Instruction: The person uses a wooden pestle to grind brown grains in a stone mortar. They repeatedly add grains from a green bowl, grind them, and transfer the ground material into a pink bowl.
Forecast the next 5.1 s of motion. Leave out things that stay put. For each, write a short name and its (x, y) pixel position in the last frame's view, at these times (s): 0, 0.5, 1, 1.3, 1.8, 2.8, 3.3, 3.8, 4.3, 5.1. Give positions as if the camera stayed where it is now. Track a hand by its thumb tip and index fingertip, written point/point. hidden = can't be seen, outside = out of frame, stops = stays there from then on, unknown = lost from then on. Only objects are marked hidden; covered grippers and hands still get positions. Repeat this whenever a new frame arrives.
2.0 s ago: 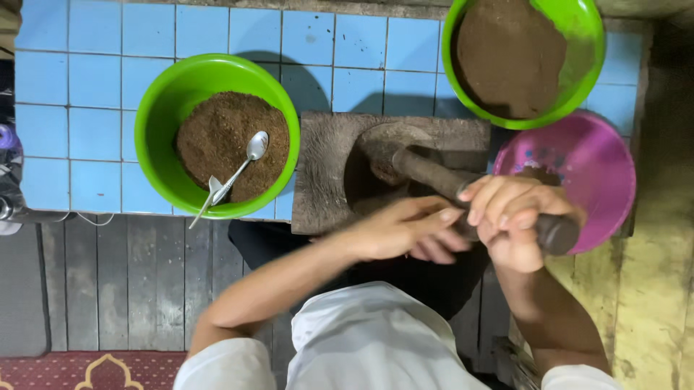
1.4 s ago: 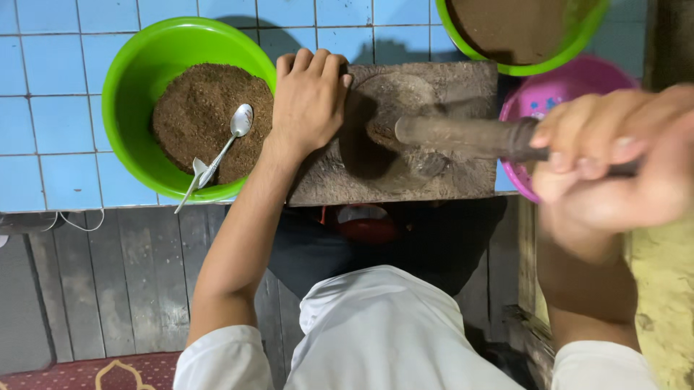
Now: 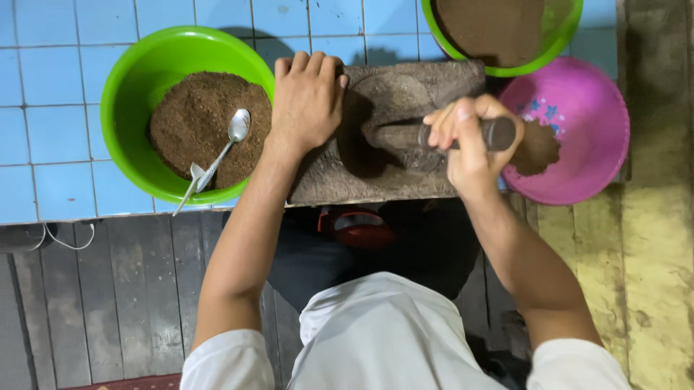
wooden pestle: (432, 136) (466, 148) (434, 133) (435, 134) (464, 105) (422, 126) (460, 127) (429, 119) (508, 131) (469, 138)
right hand: (466, 107)/(458, 133) (532, 121)/(519, 147) (466, 87)/(458, 122) (468, 97)/(464, 133) (509, 70)/(494, 98) (458, 94)/(452, 112) (530, 90)/(512, 118) (452, 80)/(439, 106) (612, 116)/(587, 143) (537, 101)/(519, 133)

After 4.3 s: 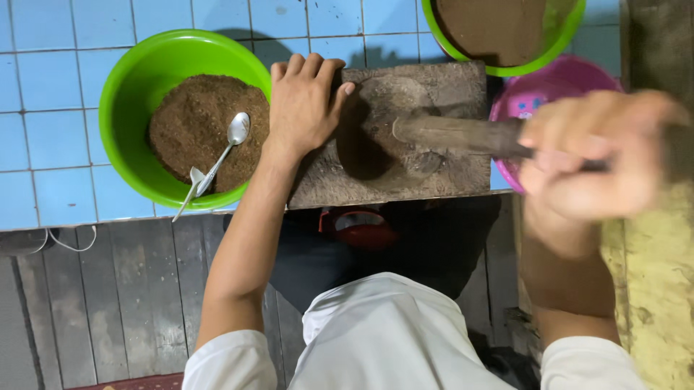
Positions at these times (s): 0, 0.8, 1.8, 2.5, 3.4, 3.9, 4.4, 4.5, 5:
wooden pestle: (510, 138) (470, 145) (509, 137) (451, 145) (453, 145) (423, 143) (465, 141) (488, 142) (438, 147)
right hand: (616, 123)/(591, 150) (539, 107)/(522, 140) (633, 109)/(586, 143) (509, 108)/(493, 136) (499, 121)/(486, 149) (447, 111)/(443, 142) (528, 113)/(509, 142) (573, 107)/(549, 144) (476, 116)/(468, 145)

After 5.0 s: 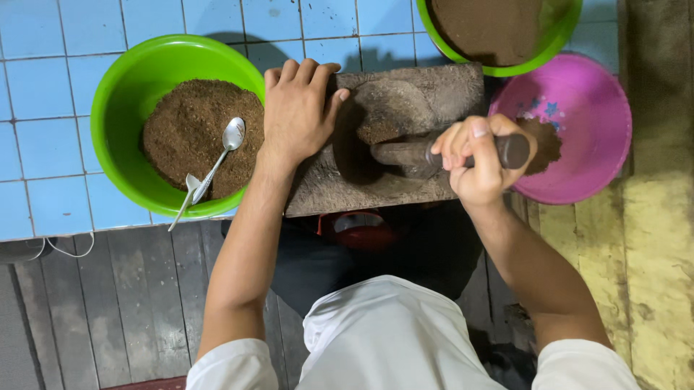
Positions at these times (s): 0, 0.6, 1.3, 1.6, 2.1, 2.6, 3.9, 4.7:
wooden pestle: (436, 154) (480, 143) (474, 163) (428, 133) (459, 162) (423, 144) (449, 154) (445, 150)
right hand: (474, 123)/(467, 152) (526, 116)/(512, 135) (544, 138)/(527, 164) (514, 109)/(471, 129) (517, 129)/(500, 160) (454, 101)/(448, 133) (510, 120)/(494, 145) (503, 116)/(491, 144)

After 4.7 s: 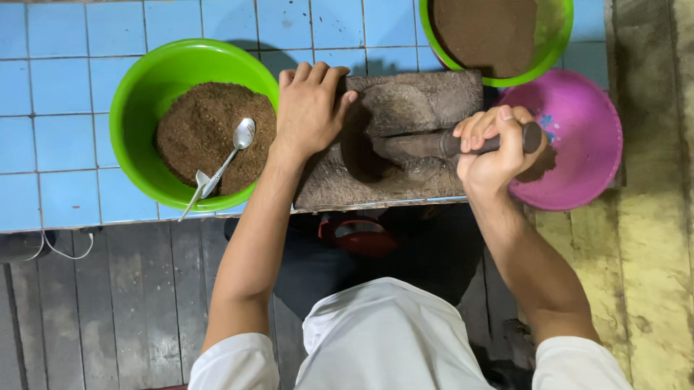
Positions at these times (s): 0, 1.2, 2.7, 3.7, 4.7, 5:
wooden pestle: (449, 144) (498, 138) (459, 136) (460, 143) (507, 133) (431, 131)
right hand: (502, 112)/(491, 138) (583, 121)/(565, 136) (526, 101)/(511, 119) (514, 120)/(503, 141) (570, 125)/(574, 134) (448, 101)/(449, 123)

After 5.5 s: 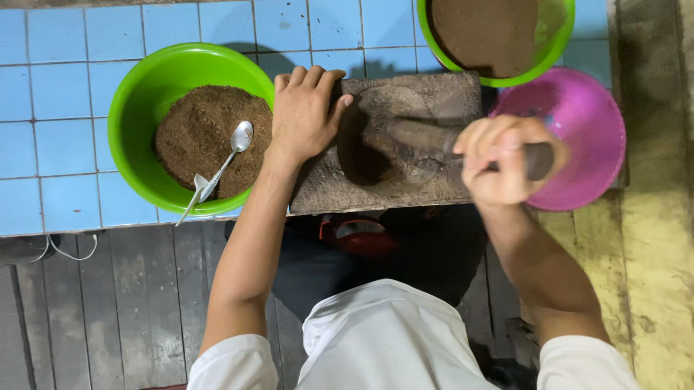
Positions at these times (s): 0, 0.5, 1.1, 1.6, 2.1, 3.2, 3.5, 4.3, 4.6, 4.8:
wooden pestle: (455, 145) (423, 152) (477, 149) (427, 146) (488, 127) (445, 143) (424, 150) (432, 134) (428, 150) (453, 141)
right hand: (508, 136)/(500, 151) (444, 123)/(443, 154) (535, 146)/(538, 161) (457, 112)/(456, 132) (533, 124)/(558, 129) (488, 123)/(487, 137) (451, 118)/(446, 143) (476, 110)/(475, 123) (455, 125)/(452, 148) (505, 115)/(501, 129)

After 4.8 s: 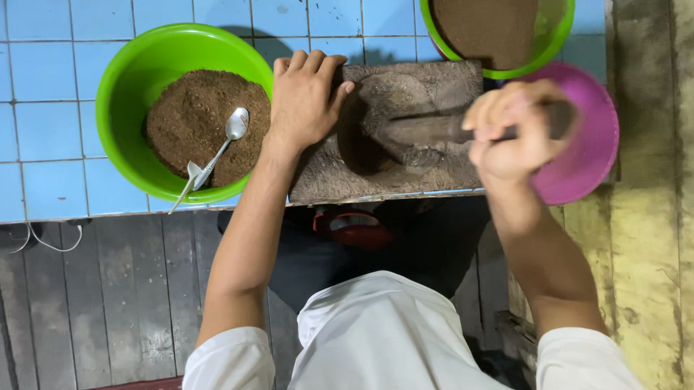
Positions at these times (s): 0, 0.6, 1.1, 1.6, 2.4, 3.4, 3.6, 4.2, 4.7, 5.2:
wooden pestle: (461, 128) (429, 136) (449, 125) (426, 131) (485, 119) (464, 125) (419, 136) (486, 115) (437, 131) (499, 114)
right hand: (515, 102)/(511, 116) (455, 109)/(454, 139) (481, 108)/(476, 126) (447, 99)/(447, 125) (527, 114)/(542, 118) (507, 105)/(507, 120) (443, 112)/(439, 130) (553, 88)/(553, 103) (471, 98)/(467, 122) (546, 113)/(589, 98)

